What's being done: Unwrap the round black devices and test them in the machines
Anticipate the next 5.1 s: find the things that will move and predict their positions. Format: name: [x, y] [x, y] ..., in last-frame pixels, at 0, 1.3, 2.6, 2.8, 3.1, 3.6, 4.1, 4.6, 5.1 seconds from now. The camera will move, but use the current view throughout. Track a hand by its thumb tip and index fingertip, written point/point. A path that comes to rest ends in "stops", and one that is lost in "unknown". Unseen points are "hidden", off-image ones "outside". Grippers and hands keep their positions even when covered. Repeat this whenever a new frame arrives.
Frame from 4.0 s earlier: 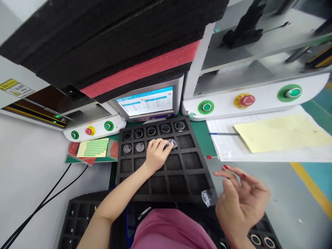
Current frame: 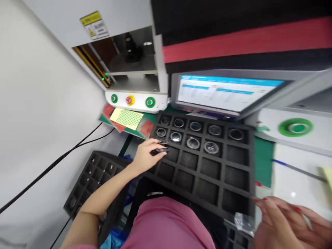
round black device: [161, 149] [204, 150] [196, 153] [196, 154] [197, 153] [197, 150] stops
clear plastic film: hidden hidden hidden hidden [201, 154] [211, 160] [220, 167] [217, 169] [246, 159]
left hand: [165, 152]/[164, 150] [210, 154]/[212, 148] [200, 161]/[204, 148] [199, 160]/[204, 148] [199, 160]/[204, 145] [205, 163]/[209, 142] [220, 164]/[219, 168] [224, 167]/[225, 173] [227, 170]/[233, 175]

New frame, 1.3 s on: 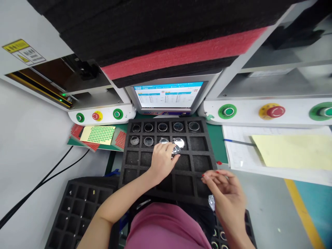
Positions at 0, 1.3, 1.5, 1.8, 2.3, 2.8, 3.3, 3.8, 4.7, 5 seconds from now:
round black device: [175, 150] [169, 155] [169, 156] [169, 154] stops
clear plastic film: hidden hidden hidden [174, 153] [180, 158] [187, 162] [185, 166] [206, 148] [213, 151] [211, 150]
left hand: [178, 153]/[177, 147] [172, 162]/[172, 148] [172, 160]/[172, 148] [172, 161]/[172, 146] [173, 163]/[172, 144] [178, 163]/[179, 167] [180, 166]/[182, 171] [189, 165]/[194, 169] [147, 147]/[145, 142] [149, 148]/[146, 141]
right hand: [205, 175]/[217, 174] [173, 154]/[180, 147] [173, 154]/[179, 148] [174, 152]/[183, 146] [182, 158]/[193, 150] [189, 163]/[202, 155] [187, 165]/[197, 155] [213, 149]/[224, 144] [202, 145]/[211, 137] [156, 141]/[157, 134]

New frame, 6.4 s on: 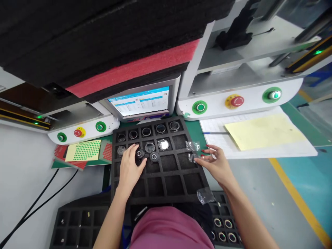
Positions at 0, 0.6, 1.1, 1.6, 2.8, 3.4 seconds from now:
round black device: [140, 154] [137, 155] [156, 176] [160, 195] [177, 192] [182, 197]
left hand: [142, 157]/[139, 146] [142, 159]/[139, 148] [158, 173]/[164, 172] [162, 198]/[173, 185] [177, 215]/[182, 174] [185, 220]/[184, 177]
right hand: [194, 156]/[207, 147] [200, 160]/[214, 159] [176, 178]/[185, 172] [180, 180]/[193, 175] [186, 191]/[196, 183] [185, 203]/[193, 188]

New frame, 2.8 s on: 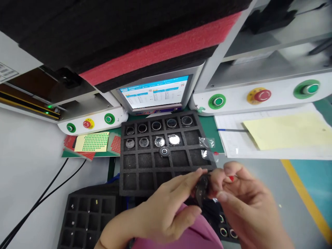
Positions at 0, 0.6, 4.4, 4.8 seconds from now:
round black device: [202, 189] [210, 194] hidden [233, 210]
left hand: [200, 212]/[210, 169] [210, 218]/[212, 173] unknown
right hand: [215, 188]/[224, 180] [214, 201]/[220, 185] unknown

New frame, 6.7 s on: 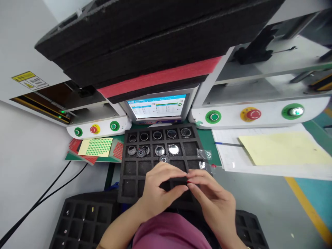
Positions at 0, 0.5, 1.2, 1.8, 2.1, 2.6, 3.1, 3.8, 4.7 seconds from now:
round black device: [164, 160] [164, 160] [164, 160] [164, 160] [165, 154] [185, 178] [186, 186] [179, 185] [187, 188]
left hand: [191, 188]/[190, 179] [194, 194]/[200, 195] [199, 199]/[202, 199] [162, 165]/[166, 157] [167, 158]/[165, 160] [184, 175]/[193, 167] [192, 204]/[193, 174] [187, 190]/[187, 169] [193, 201]/[195, 167]
right hand: [188, 181]/[188, 185] [193, 188]/[201, 181] [196, 192]/[196, 197] [199, 183]/[198, 187] [185, 181]/[186, 189] [189, 181]/[190, 188] [201, 195]/[202, 202] [207, 196]/[209, 206] [196, 196]/[197, 204]

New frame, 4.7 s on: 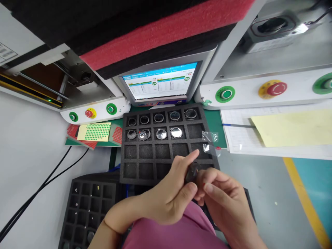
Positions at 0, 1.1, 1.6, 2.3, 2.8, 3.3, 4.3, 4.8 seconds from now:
round black device: [192, 174] [198, 178] [195, 182] [199, 185] [210, 182] [224, 188] [219, 191] [205, 188]
left hand: [198, 188]/[202, 151] [198, 193]/[207, 149] [203, 198]/[215, 161] [208, 201]/[220, 171] [208, 186]/[202, 191] [214, 192]/[213, 179] [202, 188]/[207, 176] [203, 190]/[201, 189]
right hand: [203, 183]/[203, 191] [199, 189]/[205, 198] [195, 192]/[207, 174] [196, 184]/[202, 157] [205, 185]/[206, 178] [212, 184]/[218, 186] [211, 186]/[209, 190] [200, 193]/[198, 185]

